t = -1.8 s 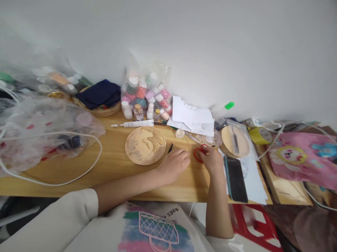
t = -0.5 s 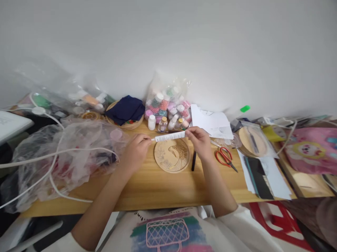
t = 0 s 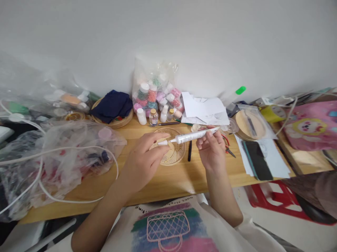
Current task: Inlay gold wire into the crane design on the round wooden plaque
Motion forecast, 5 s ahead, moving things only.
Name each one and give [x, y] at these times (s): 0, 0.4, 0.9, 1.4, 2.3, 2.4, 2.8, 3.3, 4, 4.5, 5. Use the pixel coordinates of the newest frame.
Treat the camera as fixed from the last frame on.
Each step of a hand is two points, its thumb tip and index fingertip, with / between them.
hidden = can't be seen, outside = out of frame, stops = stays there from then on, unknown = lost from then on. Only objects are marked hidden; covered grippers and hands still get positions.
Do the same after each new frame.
white B-7000 glue tube: [194, 136] [207, 144] [213, 143] [204, 142] [199, 142] [199, 142] [202, 141] stops
small white glue cap: [163, 143] [172, 147] [164, 140] [154, 142] [142, 134] [141, 133] hidden hidden hidden hidden hidden
left hand: [164, 150]/[169, 151] [171, 152]/[178, 157] [164, 146]/[167, 148] [153, 147]/[157, 148] [142, 139]/[144, 140] [143, 139]/[145, 140] [159, 144]/[160, 146] [158, 145]/[161, 145] [156, 145]/[157, 146] [156, 145]/[155, 147] [158, 144]/[159, 146]
right hand: [206, 132]/[207, 129] [218, 138]/[207, 136] [224, 139]/[213, 141] [207, 138]/[202, 140] [204, 136]/[197, 140] [205, 135]/[198, 139] [209, 135]/[202, 139] [208, 135]/[202, 140] stops

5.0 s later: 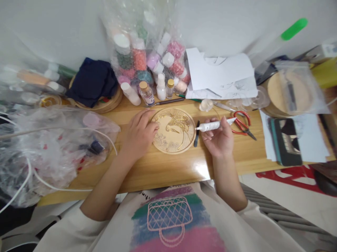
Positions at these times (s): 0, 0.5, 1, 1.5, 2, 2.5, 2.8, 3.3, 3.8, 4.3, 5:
left hand: [157, 129]/[158, 130] [156, 125]/[157, 125] [163, 143]/[161, 134] [166, 144]/[159, 131] [165, 145]/[159, 131] [162, 141]/[160, 132] [157, 132]/[159, 132] [155, 131]/[156, 133] [155, 128]/[156, 132] [153, 130]/[156, 135] [156, 132]/[155, 136]

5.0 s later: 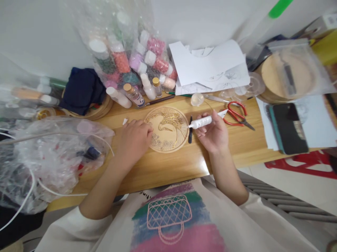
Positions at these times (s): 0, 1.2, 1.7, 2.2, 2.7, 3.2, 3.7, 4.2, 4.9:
white B-7000 glue tube: [206, 120] [219, 128] hidden hidden hidden hidden hidden hidden hidden
left hand: [150, 132]/[150, 137] [181, 135]/[184, 135] unknown
right hand: [208, 107]/[205, 117] [234, 124]/[219, 122] unknown

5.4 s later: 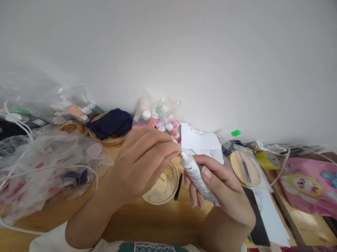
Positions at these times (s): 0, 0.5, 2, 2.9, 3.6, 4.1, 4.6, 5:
white B-7000 glue tube: [199, 178] [200, 181] [200, 186] [200, 183] [197, 179] [199, 181] stops
right hand: [200, 170]/[185, 166] [203, 168]/[185, 167] [195, 185]/[187, 158] [199, 174]/[185, 159] [188, 182]/[186, 158] [201, 178]/[184, 161] stops

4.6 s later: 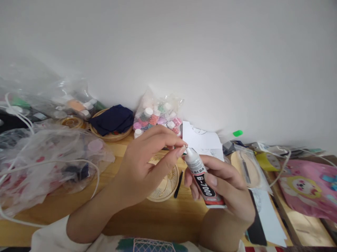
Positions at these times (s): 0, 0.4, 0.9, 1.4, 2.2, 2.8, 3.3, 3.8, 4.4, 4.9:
white B-7000 glue tube: [204, 178] [204, 179] [203, 181] [207, 182] [201, 178] [206, 182] [203, 181] [202, 186] [201, 184] [200, 189]
left hand: [179, 147]/[187, 150] [177, 147]/[185, 152] [176, 146]/[183, 152] [183, 154]/[189, 158] [180, 152]/[185, 163] [175, 144]/[182, 148] [179, 151]/[185, 156] [181, 153]/[184, 160] [182, 151]/[187, 158] [181, 153]/[190, 159]
right hand: [206, 176]/[188, 159] [206, 177]/[189, 161] [205, 176]/[186, 164] [212, 176]/[192, 166] [204, 178]/[189, 158] [210, 178]/[194, 164] [208, 183]/[193, 167] [204, 173]/[188, 165] [202, 180]/[190, 160] [203, 184]/[190, 167]

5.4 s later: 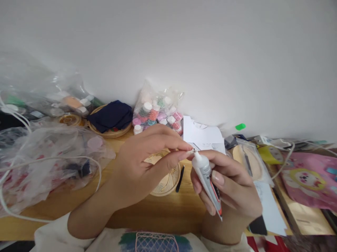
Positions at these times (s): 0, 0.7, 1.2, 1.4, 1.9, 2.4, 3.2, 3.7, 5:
white B-7000 glue tube: [207, 183] [215, 185] [217, 186] [216, 186] [213, 186] [212, 186] [214, 186] [212, 186] [223, 180]
left hand: [186, 149]/[196, 155] [185, 167]/[199, 162] [186, 154]/[196, 156] [182, 153]/[191, 152] [194, 156]/[204, 159] [189, 153]/[198, 158] [186, 151]/[193, 154] [192, 156]/[199, 164] [186, 152]/[188, 156]
right hand: [213, 174]/[195, 159] [224, 174]/[201, 164] [223, 174]/[200, 162] [223, 174]/[198, 165] [221, 176]/[194, 166] [216, 173]/[195, 170] [217, 171]/[190, 171] [214, 172]/[189, 169] [228, 165]/[200, 156]

